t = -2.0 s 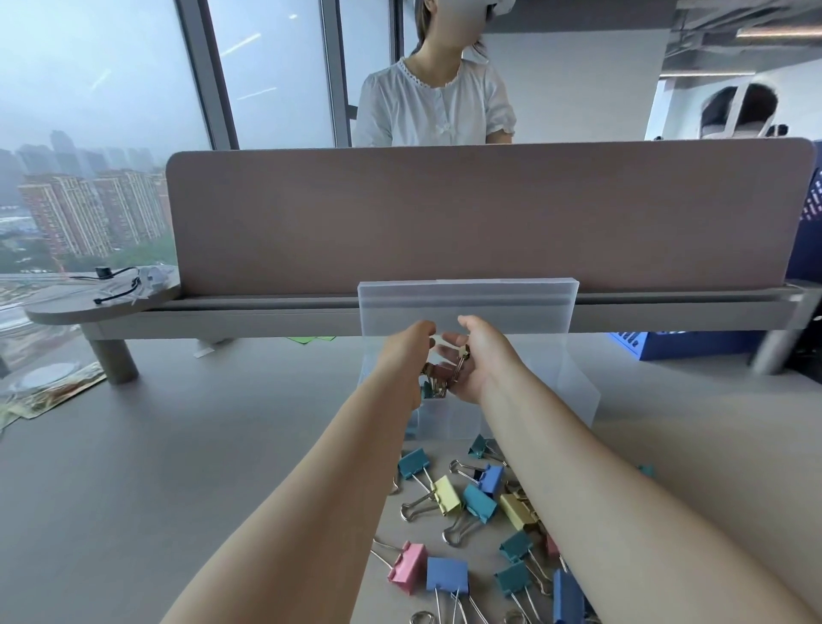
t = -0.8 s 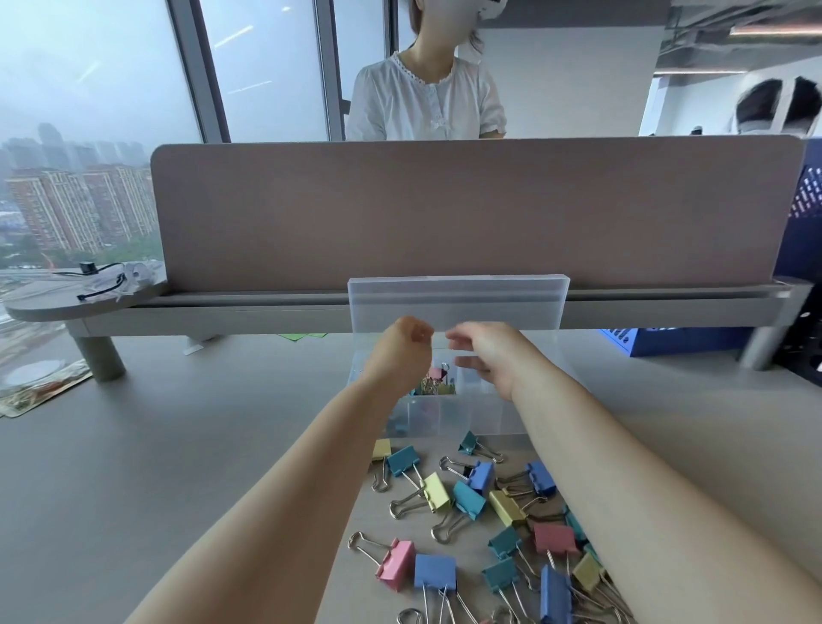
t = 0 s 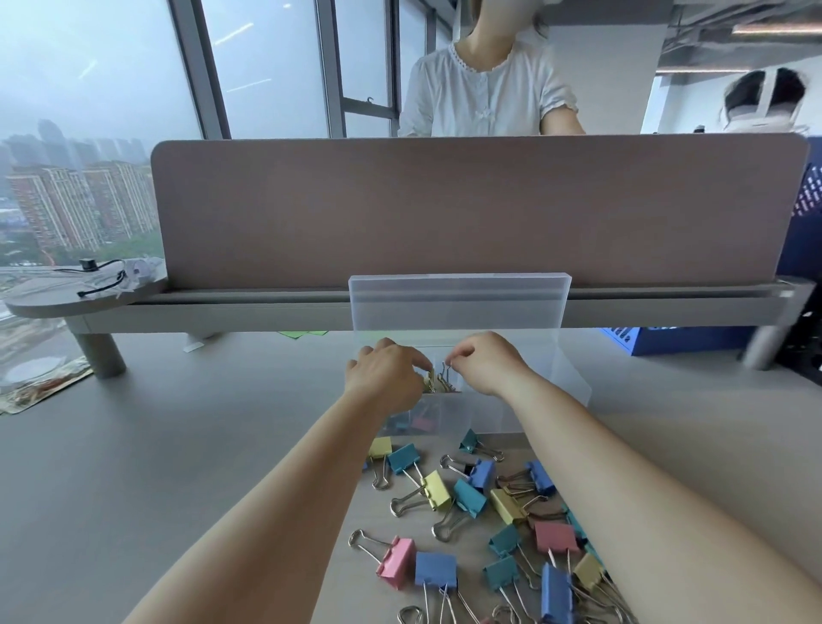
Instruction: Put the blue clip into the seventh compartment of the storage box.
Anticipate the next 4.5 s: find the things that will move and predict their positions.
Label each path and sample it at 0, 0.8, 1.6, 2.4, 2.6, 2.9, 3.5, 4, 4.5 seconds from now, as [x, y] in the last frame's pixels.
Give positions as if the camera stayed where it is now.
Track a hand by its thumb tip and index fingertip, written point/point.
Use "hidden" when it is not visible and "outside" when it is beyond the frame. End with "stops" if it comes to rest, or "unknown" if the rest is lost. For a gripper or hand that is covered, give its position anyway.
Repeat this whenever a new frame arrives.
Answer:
bunch of teal and yellow binder clips: hidden hidden hidden [481, 554] [476, 557] [460, 549] [406, 499] [424, 523] [543, 519]
bunch of teal and blue binder clips: hidden hidden hidden hidden hidden hidden hidden [541, 464] [590, 512]
left hand: [413, 368]/[429, 357] [330, 457]/[347, 431] [391, 457]/[417, 457] [486, 570]/[537, 540] [479, 568]/[520, 537] [483, 567]/[492, 538] [406, 475]/[455, 482] [445, 492]/[468, 507] [571, 536]/[579, 540]
right hand: [461, 361]/[449, 375] [442, 442]/[425, 439] [512, 458]/[448, 433] [525, 458]/[519, 468] [529, 436]/[531, 447] [493, 459]/[494, 462] [476, 531]/[492, 503] [518, 441]/[508, 471] [621, 508]/[614, 516]

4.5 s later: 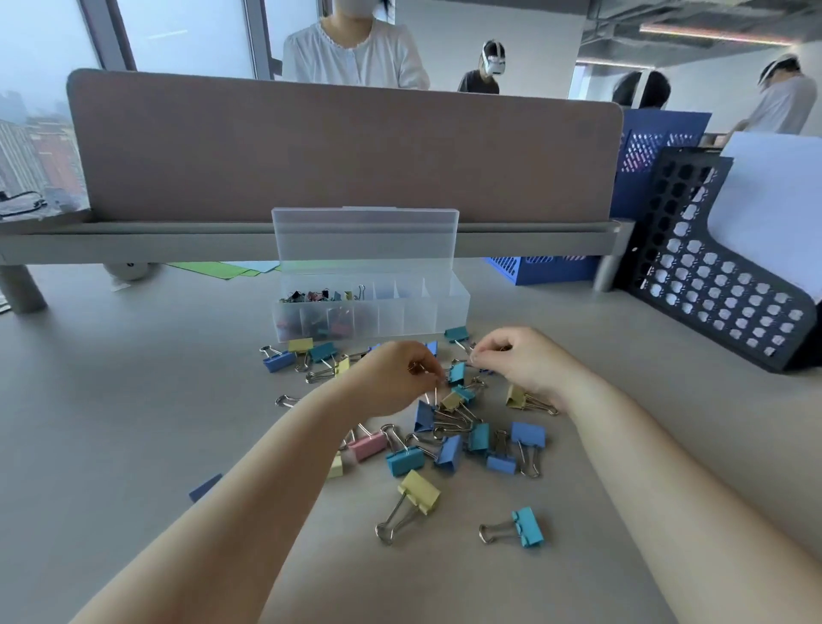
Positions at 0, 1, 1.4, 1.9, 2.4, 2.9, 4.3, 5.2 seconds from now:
bunch of teal and yellow binder clips: [419, 368] [424, 384] [427, 393] [426, 393] [406, 379] [384, 364] hidden [484, 385]
bunch of teal and blue binder clips: [449, 357] [517, 415] [513, 409] [494, 372] [487, 377] [485, 380] [550, 351] [551, 349]
left hand: [436, 375]/[443, 379] [442, 394]/[444, 373] [447, 401]/[457, 394] [453, 401]/[457, 379] [425, 345]/[425, 352] [405, 339]/[426, 346] [468, 356]/[464, 349] [517, 403]/[517, 393]
right hand: [472, 356]/[468, 363] [483, 465]/[483, 431] [473, 423]/[470, 414] [478, 366]/[492, 378] [457, 386]/[466, 368] [451, 387]/[474, 383] [522, 346]/[522, 356] [522, 341]/[530, 355]

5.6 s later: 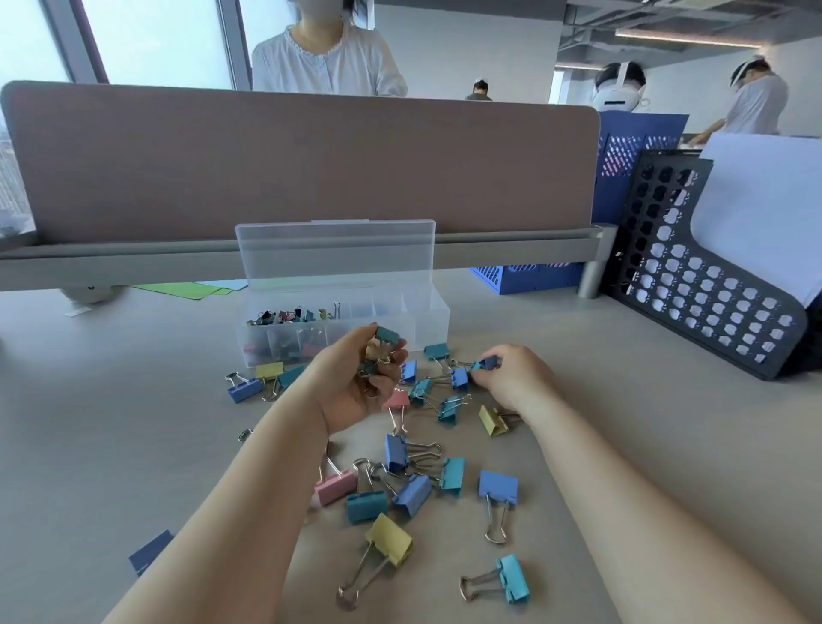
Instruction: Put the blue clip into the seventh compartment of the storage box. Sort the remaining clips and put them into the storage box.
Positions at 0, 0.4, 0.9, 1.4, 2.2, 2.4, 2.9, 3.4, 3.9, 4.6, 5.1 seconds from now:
bunch of teal and yellow binder clips: [378, 354] [317, 340] [325, 285] [361, 317] stops
bunch of teal and blue binder clips: [487, 364] [461, 343] [373, 278] [363, 312] stops
blue binder clip: [245, 389] [245, 389] [245, 389] [245, 389] [245, 389] [245, 389] [263, 395] [269, 407] stops
blue binder clip: [408, 371] [408, 371] [408, 371] [408, 371] [408, 371] [408, 371] [404, 370] [362, 400] stops
left hand: [383, 330]/[406, 347] [314, 309]/[344, 313] [316, 255]/[336, 268] [338, 246]/[351, 276] [284, 298]/[316, 293] [245, 301]/[269, 290] [246, 389]/[266, 380] [232, 387]/[254, 382] [190, 353]/[264, 354] [143, 365]/[238, 369] [210, 370]/[252, 377]
right hand: [474, 369]/[481, 362] [449, 320]/[441, 335] [368, 265]/[367, 281] [366, 261]/[367, 288] [367, 281]/[364, 306] [361, 283]/[362, 301] [416, 355]/[396, 359] [448, 354]/[445, 356] [440, 340]/[407, 362] [456, 355]/[432, 360] [417, 407]/[406, 365]

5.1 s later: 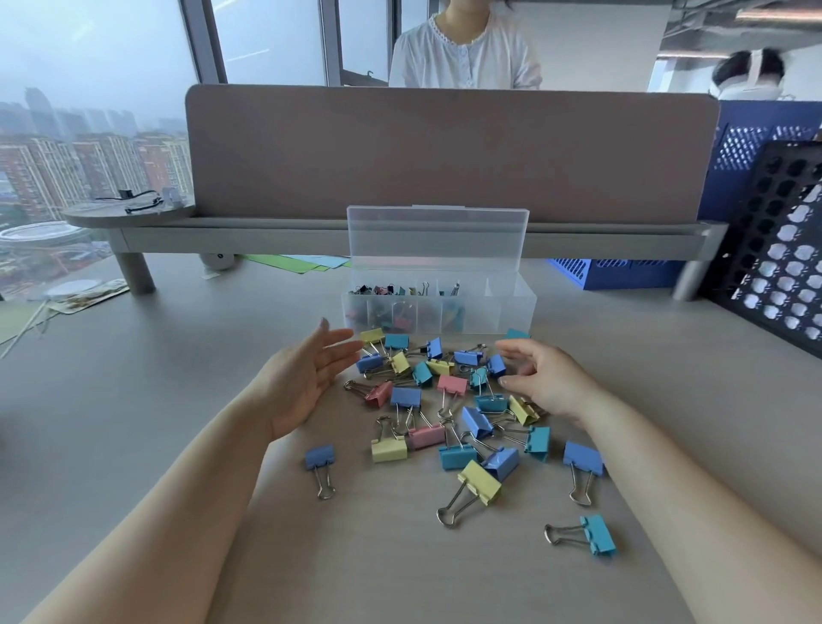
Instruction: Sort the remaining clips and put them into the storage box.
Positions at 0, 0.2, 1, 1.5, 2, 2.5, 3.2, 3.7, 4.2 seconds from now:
pink binder clip: [379, 394] [379, 394] [379, 394] [379, 394] [379, 394] [379, 394] [379, 394] [383, 394] [390, 354]
blue binder clip: [370, 363] [370, 363] [369, 360] [360, 323] [353, 313] [380, 357] [349, 314] [357, 345] [360, 334]
yellow binder clip: [399, 363] [399, 363] [399, 363] [399, 363] [399, 363] [400, 362] [371, 313] hidden hidden
yellow binder clip: [439, 367] [439, 367] [439, 367] [439, 367] [439, 367] [439, 367] [441, 356] [443, 347] [438, 341]
blue binder clip: [466, 358] [466, 358] [466, 358] [465, 340] [489, 317] [464, 338] [456, 338] [450, 338] [449, 334]
left hand: [329, 324]/[359, 335] [338, 347]/[351, 341] [371, 357]/[377, 343] [357, 306]/[371, 330] [389, 301]/[382, 324] [406, 362]/[404, 344] [365, 300]/[393, 314] [383, 393]/[382, 367] [396, 368]/[390, 358]
right hand: [501, 381]/[492, 342] [498, 367]/[492, 344] [488, 352]/[461, 336] [466, 349]/[466, 339] [469, 302]/[480, 317] [458, 363]/[432, 341] [430, 333]/[441, 332] [416, 366]/[434, 354] [407, 354]/[427, 350]

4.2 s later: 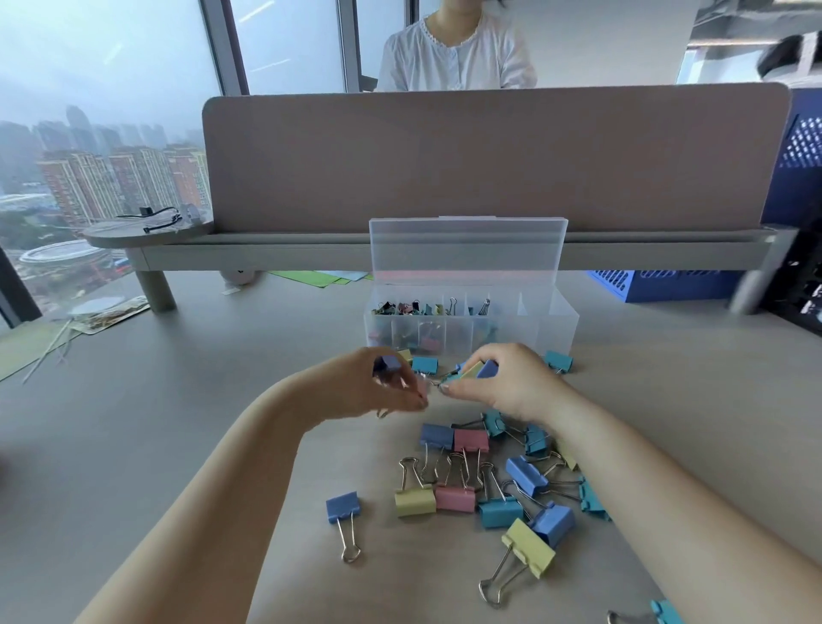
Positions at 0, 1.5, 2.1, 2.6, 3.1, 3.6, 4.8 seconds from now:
blue binder clip: [387, 365] hidden [509, 276] hidden hidden hidden hidden
blue binder clip: [488, 368] [507, 283] [530, 288] [516, 304] stops
left hand: [426, 402]/[419, 390] [480, 237]/[502, 263] [489, 238]/[512, 280] [481, 236]/[496, 277] [485, 238]/[495, 271] [427, 286]/[437, 285] [414, 298]/[417, 294]
right hand: [437, 385]/[458, 378] [508, 222]/[480, 260] [537, 242]/[517, 276] [545, 238]/[520, 263] [517, 252]/[509, 272] [484, 300]/[473, 288] [486, 319]/[478, 313]

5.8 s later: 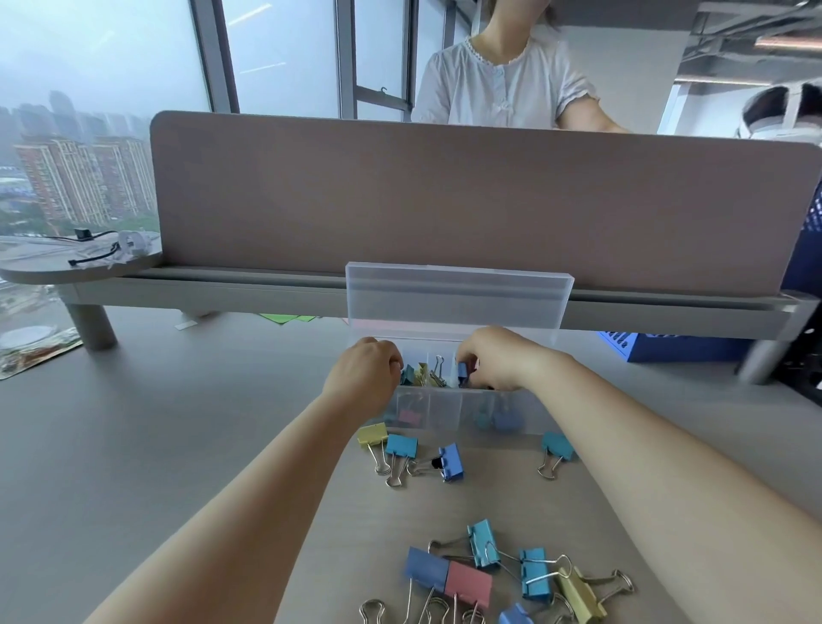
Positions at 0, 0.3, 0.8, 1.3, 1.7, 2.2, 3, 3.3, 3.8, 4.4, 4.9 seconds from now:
left hand: [388, 351]/[396, 357] [388, 353]/[395, 358] [387, 354]/[393, 360] [388, 354]/[392, 363] [388, 353]/[392, 361] [388, 352]/[391, 361] [391, 353]/[395, 349] [391, 352]/[397, 344] [411, 359]/[422, 352] [420, 360]/[417, 350] [417, 363]/[415, 346]
right hand: [476, 378]/[473, 383] [464, 353]/[459, 360] [458, 403]/[463, 371] [461, 396]/[467, 374] [460, 386]/[464, 372] [433, 373]/[430, 345] [470, 344]/[472, 344] [429, 336]/[423, 330] [470, 387]/[462, 377] [464, 392]/[472, 388] [443, 348]/[443, 349]

